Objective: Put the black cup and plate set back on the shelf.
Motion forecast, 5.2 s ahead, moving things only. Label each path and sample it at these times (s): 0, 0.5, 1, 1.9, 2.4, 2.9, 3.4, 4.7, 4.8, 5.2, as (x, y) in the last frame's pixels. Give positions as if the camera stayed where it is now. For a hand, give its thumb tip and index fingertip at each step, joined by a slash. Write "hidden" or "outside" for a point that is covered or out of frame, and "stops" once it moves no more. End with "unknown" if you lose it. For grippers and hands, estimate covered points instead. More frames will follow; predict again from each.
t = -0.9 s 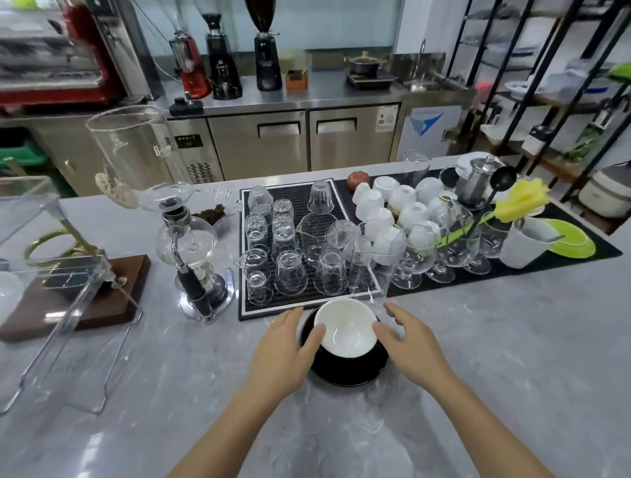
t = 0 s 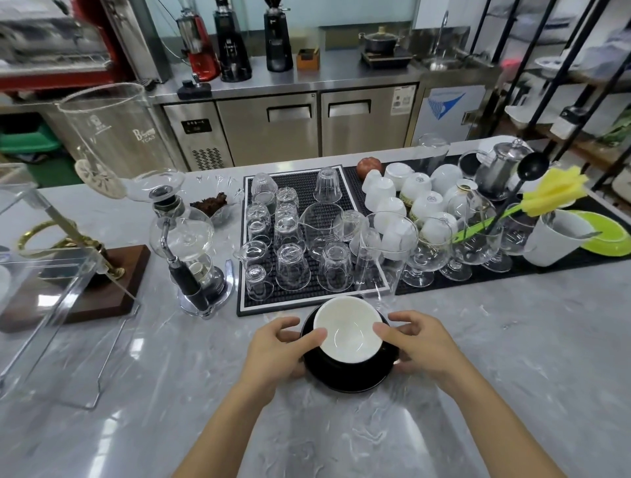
black cup and saucer set: (349, 343) (349, 344) (348, 345) (348, 348) (344, 351) (310, 331) (174, 320) outside outside outside
left hand: (323, 333)/(300, 322) (325, 334)/(311, 332) (323, 335)/(310, 334) (322, 337)/(310, 336) (318, 343)/(306, 344) (278, 343)/(266, 315) (124, 361)/(121, 283) unknown
right hand: (374, 328)/(385, 318) (372, 329)/(380, 336) (371, 330)/(380, 336) (371, 332)/(380, 339) (366, 334)/(376, 342) (345, 325)/(351, 302) (238, 320)/(256, 267) outside outside outside

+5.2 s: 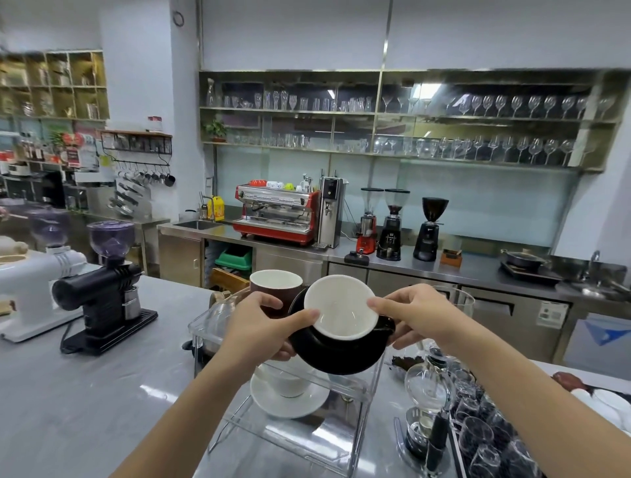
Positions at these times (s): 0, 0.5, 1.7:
black cup and saucer set: (339, 324) (338, 332) (331, 336)
left hand: (317, 313)/(284, 303) (315, 312)/(280, 310) (310, 305)/(280, 324)

